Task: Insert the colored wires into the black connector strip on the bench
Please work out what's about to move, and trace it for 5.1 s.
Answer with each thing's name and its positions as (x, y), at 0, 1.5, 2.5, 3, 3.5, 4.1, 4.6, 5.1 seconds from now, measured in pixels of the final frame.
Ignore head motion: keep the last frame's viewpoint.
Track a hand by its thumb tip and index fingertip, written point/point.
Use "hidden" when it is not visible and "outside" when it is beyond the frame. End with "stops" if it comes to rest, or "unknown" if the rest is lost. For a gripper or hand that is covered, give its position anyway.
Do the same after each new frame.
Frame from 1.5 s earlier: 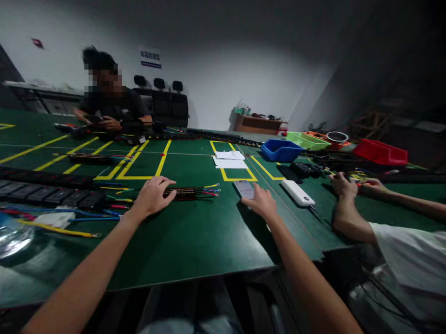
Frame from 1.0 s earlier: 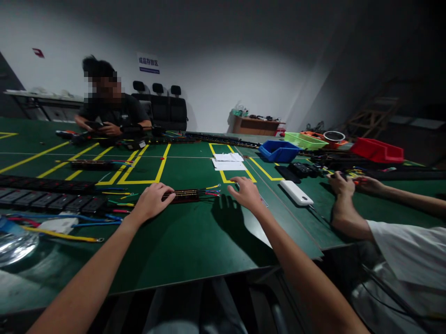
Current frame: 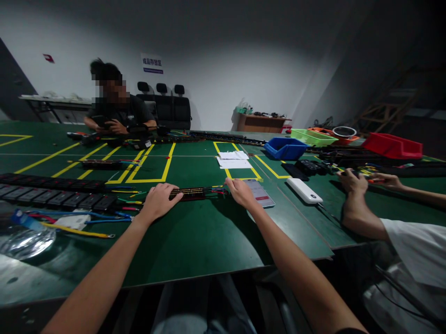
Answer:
left hand: (182, 193)/(179, 190) (183, 192)/(179, 191) (185, 197)/(180, 190) (185, 198)/(181, 190) (184, 199)/(181, 192) (186, 201)/(181, 194) (188, 203)/(181, 195) (186, 199)/(182, 192)
right hand: (226, 178)/(226, 188) (234, 171)/(227, 176) (228, 177)/(226, 186) (229, 177)/(226, 182) (228, 179)/(225, 189) (230, 178)/(225, 178) (226, 184)/(226, 190) (233, 174)/(224, 175)

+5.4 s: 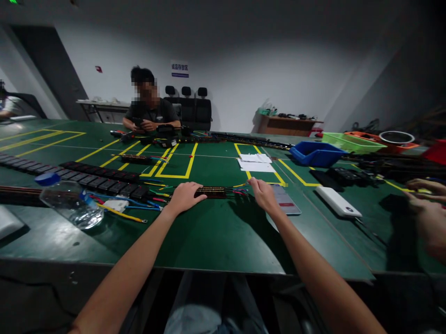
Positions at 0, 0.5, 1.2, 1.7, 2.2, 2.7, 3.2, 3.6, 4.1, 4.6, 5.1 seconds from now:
right hand: (252, 178)/(246, 184) (250, 183)/(247, 188) (255, 186)/(249, 189) (253, 188)/(247, 188) (254, 189)/(247, 186) (255, 187)/(248, 186) (255, 188)/(248, 187) (255, 187)/(249, 185) (255, 187)/(248, 186) (246, 192)/(246, 193) (245, 192)/(248, 191)

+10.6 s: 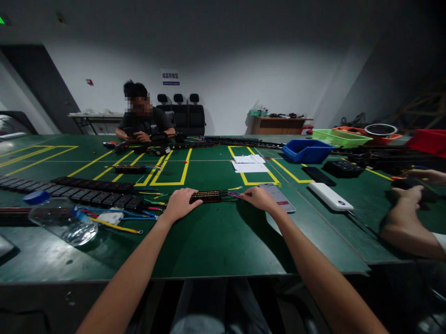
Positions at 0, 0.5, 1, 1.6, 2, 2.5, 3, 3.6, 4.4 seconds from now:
right hand: (241, 193)/(244, 198) (241, 198)/(244, 189) (243, 191)/(240, 191) (240, 196)/(243, 193) (241, 193)/(243, 184) (244, 188)/(243, 190) (241, 195)/(244, 193) (241, 193)/(244, 199) (241, 193)/(245, 200)

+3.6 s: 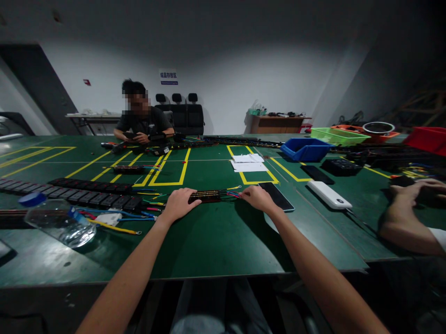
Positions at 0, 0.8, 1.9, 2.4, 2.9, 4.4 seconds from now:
right hand: (240, 193)/(243, 198) (240, 192)/(244, 199) (240, 195)/(241, 190) (241, 191)/(241, 184) (241, 191)/(242, 192) (243, 191)/(240, 191)

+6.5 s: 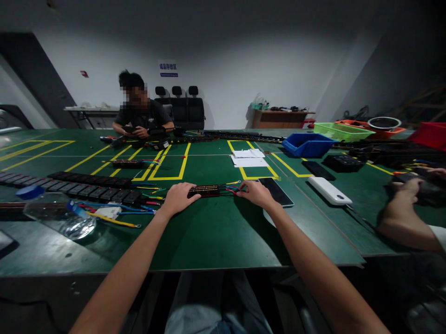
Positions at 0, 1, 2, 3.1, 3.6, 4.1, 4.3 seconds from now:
right hand: (238, 192)/(241, 190) (242, 183)/(242, 184) (239, 190)/(241, 193) (241, 188)/(241, 190) (240, 188)/(241, 192) (240, 193)/(241, 188) (242, 186)/(243, 185)

